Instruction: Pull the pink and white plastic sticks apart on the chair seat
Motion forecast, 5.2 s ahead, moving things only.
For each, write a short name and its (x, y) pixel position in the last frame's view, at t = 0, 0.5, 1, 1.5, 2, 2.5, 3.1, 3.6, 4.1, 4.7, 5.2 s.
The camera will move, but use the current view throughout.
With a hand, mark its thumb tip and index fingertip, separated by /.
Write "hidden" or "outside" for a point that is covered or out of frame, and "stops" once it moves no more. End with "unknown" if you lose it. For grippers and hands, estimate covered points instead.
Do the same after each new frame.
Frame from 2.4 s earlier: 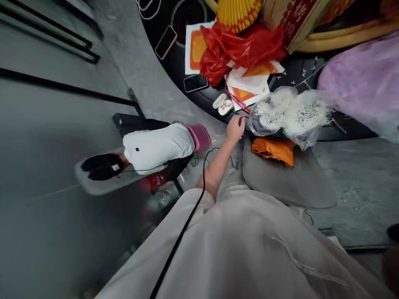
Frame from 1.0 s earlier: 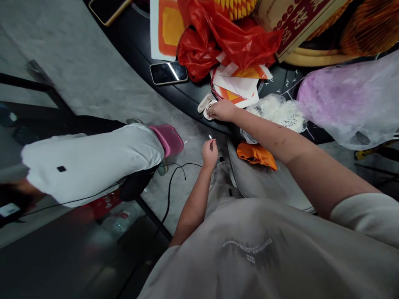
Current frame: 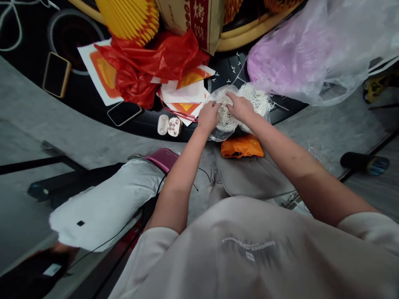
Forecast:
clear plastic bag of white connectors: (223, 115) (225, 107) (227, 107) (230, 108) (232, 104) (235, 100) stops
left hand: (217, 111)/(221, 104) (217, 117)/(218, 105) (230, 102)/(229, 91) (225, 101)/(225, 99) (221, 99)/(219, 97) (234, 107)/(234, 101) (215, 103)/(216, 101) (214, 118)/(214, 111) (211, 116)/(211, 113) (226, 112)/(228, 106) (227, 109)/(229, 106)
right hand: (227, 106)/(227, 94) (234, 89)/(235, 81) (236, 103)/(233, 105) (232, 96)/(230, 98) (241, 92)/(233, 96) (233, 97)/(228, 96) (233, 101)/(231, 100) (237, 105)/(235, 104) (233, 104)/(232, 104) (225, 102)/(224, 102) (225, 99)/(225, 103)

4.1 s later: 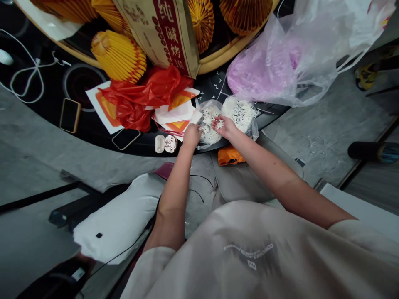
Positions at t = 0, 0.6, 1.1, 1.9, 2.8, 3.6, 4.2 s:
handful of small white connectors: (219, 124) (215, 123) (214, 123) (214, 123) (216, 131) (221, 131) (331, 194)
white earbud: hidden hidden hidden hidden hidden (164, 142) (302, 205)
left hand: (201, 129)/(201, 127) (213, 125)/(215, 120) (213, 123)/(215, 119) (180, 134)/(181, 130) (171, 141)/(172, 137) (166, 141)/(166, 136) (300, 206)/(304, 206)
right hand: (219, 116)/(217, 117) (212, 116)/(210, 117) (211, 113)/(211, 117) (212, 113)/(212, 118) (214, 120)/(215, 125) (219, 120)/(220, 125) (329, 181)/(335, 191)

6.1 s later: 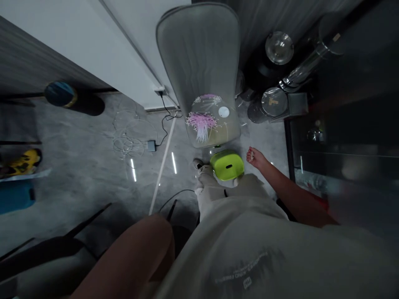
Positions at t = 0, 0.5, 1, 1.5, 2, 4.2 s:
handful of small white connectors: hidden hidden (209, 105) (202, 100) stops

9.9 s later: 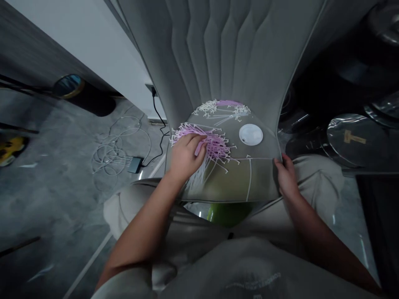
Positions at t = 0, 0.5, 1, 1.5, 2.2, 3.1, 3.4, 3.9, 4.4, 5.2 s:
thin pink plastic stick: (259, 158) (259, 158) (253, 157) (247, 156) (254, 154) (240, 161) (240, 158) (240, 161) (242, 160) (245, 157)
left hand: (206, 146)/(207, 138) (208, 147)/(209, 141) (222, 155)/(223, 150) (220, 154)/(221, 150) (248, 155)/(244, 152) (225, 157)/(223, 150) (221, 157)/(220, 152) (224, 160)/(224, 156) (226, 162)/(226, 158) (226, 162)/(226, 159)
right hand: (276, 160)/(279, 153) (257, 143)/(251, 146) (243, 159)/(242, 156) (249, 159)/(248, 158) (258, 158)/(256, 157) (241, 163)/(240, 162) (234, 159)/(232, 159) (233, 161)/(231, 162) (233, 162)/(229, 160) (231, 162)/(227, 161)

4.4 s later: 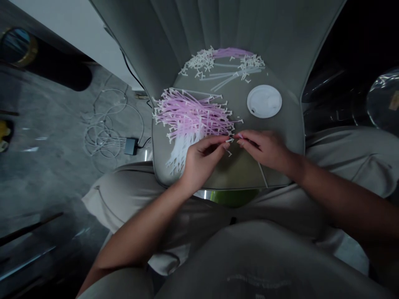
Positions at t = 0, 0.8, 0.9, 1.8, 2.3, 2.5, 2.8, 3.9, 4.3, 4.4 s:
right hand: (238, 143)/(233, 140) (236, 142)/(231, 141) (236, 144)/(231, 143) (234, 145)/(234, 148) stops

